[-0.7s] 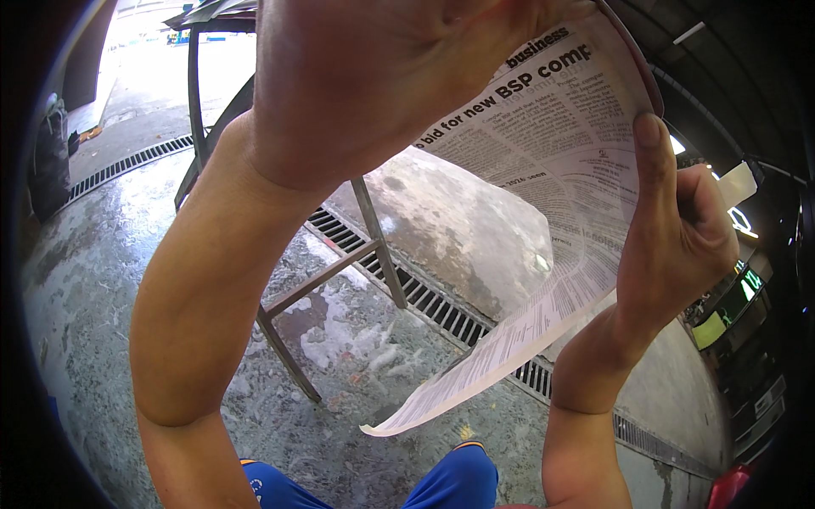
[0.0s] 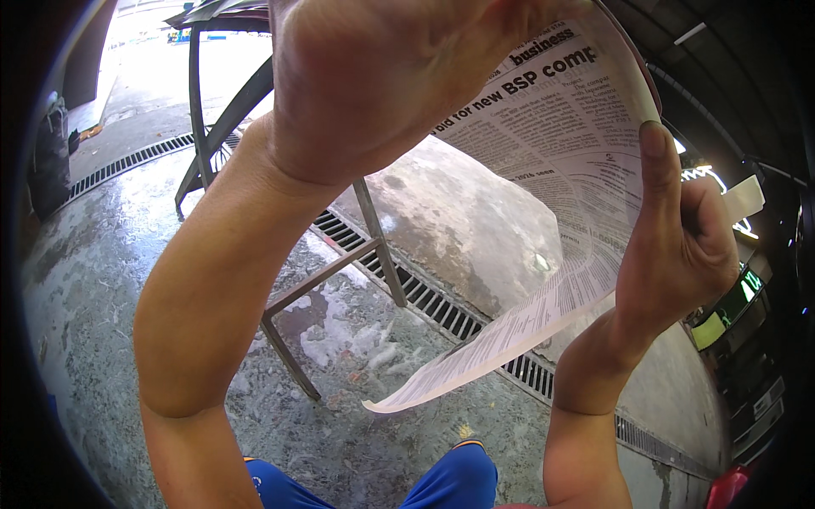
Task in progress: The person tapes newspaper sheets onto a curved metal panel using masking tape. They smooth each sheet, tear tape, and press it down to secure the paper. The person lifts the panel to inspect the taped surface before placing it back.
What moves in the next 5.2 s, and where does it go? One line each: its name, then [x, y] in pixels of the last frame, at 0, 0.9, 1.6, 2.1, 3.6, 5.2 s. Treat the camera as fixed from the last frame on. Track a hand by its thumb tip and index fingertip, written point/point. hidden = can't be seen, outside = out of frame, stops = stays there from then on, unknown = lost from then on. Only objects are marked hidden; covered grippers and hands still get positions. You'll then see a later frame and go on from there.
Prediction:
left hand: [590, 17]/outside [596, 10]/outside [596, 26]/outside [601, 18]/outside [582, 19]/[610, 3] unknown
right hand: [643, 131]/[651, 211] [644, 117]/[647, 205] [639, 130]/[648, 215] [639, 127]/[644, 203] [638, 116]/[642, 194] [653, 113]/[657, 199]

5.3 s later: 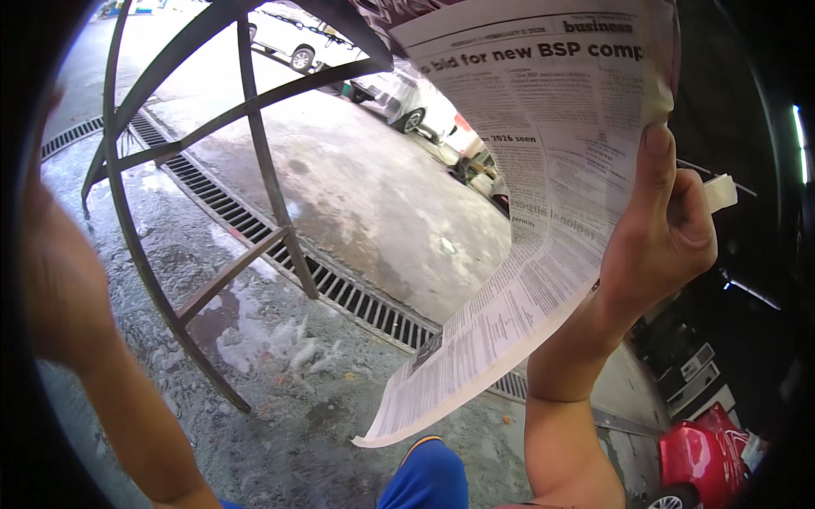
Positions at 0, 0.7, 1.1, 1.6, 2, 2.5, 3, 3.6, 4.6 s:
newspaper sheet edged with masking tape: [560, 197] [547, 210] [547, 208] [549, 206] [547, 204] [547, 204] [569, 194] [583, 183] [590, 171]
right hand: [649, 121]/[634, 194] [649, 133]/[631, 179] [646, 140]/[627, 184] [644, 143]/[624, 179] [616, 150]/[627, 150] [604, 152]/[627, 136] [566, 157]/[585, 130] [581, 163]/[599, 132] [600, 156]/[614, 115]

